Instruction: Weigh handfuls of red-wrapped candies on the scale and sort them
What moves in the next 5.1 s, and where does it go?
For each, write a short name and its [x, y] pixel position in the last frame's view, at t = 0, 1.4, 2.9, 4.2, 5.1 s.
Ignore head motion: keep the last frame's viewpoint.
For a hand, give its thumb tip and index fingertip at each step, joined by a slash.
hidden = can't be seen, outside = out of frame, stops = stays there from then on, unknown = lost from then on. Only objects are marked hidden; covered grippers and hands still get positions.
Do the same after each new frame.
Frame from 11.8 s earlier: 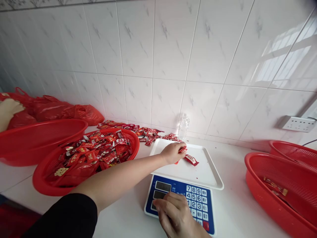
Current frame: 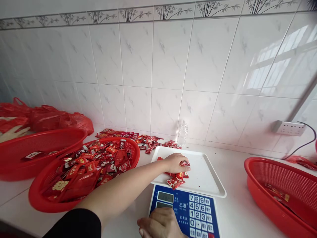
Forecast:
small red candy with yellow lettering: [184, 175] [188, 177] [171, 192] [145, 166] [145, 169]
bunch of dark red and white candies: [179, 175] [187, 165] [181, 169] [172, 167] [187, 162]
left hand: [191, 171]/[190, 164] [193, 187]/[188, 176] [174, 199]/[166, 208] [141, 163]/[141, 176] [142, 165]/[141, 179]

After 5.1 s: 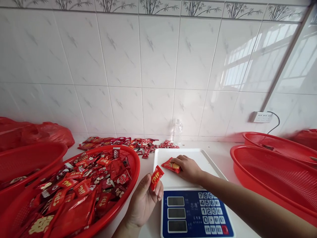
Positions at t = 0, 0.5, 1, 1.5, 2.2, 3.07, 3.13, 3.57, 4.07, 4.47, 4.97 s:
small red candy with yellow lettering: [156, 178] [159, 177] [163, 177] [163, 177] [166, 180] [184, 171] [190, 172] stops
large red and gold snack packet: [171, 165] [201, 146] [255, 154] [201, 158] hidden [264, 179] stops
bunch of dark red and white candies: [192, 160] [201, 155] [256, 171] hidden hidden hidden hidden hidden hidden hidden hidden
pair of dark red and white candies: hidden hidden hidden hidden hidden hidden hidden hidden hidden [129, 174] [177, 168]
left hand: [151, 174]/[153, 190] [151, 174]/[152, 189] [154, 175]/[157, 190] [154, 175]/[155, 189] [159, 180]/[162, 197] [175, 189]/[174, 203] [172, 188]/[172, 201] [133, 169]/[133, 166] [131, 198]/[135, 184] [126, 185]/[129, 178] [180, 174]/[177, 158]
right hand: [173, 170]/[170, 163] [199, 149]/[196, 147] [252, 155]/[251, 154] [206, 162]/[198, 154] [256, 167]/[251, 157] [190, 175]/[183, 168] [190, 177]/[183, 169] [199, 191]/[193, 184] [200, 192]/[194, 186] [200, 189]/[194, 184] [200, 178]/[195, 173]

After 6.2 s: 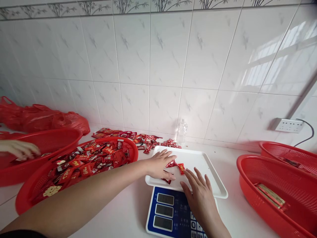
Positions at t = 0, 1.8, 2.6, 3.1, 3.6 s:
small handful of red candies: hidden hidden hidden [120, 168] [170, 166]
right hand: [183, 182]/[183, 171] [190, 157]/[197, 140] [174, 218]/[165, 211] [178, 219]/[169, 214] [179, 216]/[169, 211]

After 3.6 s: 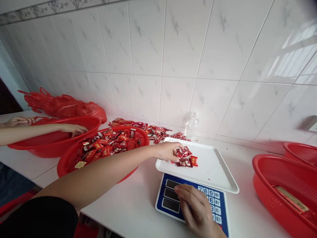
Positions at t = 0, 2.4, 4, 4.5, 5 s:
small handful of red candies: [180, 153] [185, 161] stops
few small red candies: hidden [140, 128] [185, 161] stops
left hand: [179, 162]/[184, 152] [144, 133]/[140, 134] [138, 158]/[139, 157] unknown
right hand: [185, 198]/[176, 192] [184, 193]/[174, 187] [182, 194]/[175, 190] [182, 193]/[174, 190] [182, 189]/[175, 186]

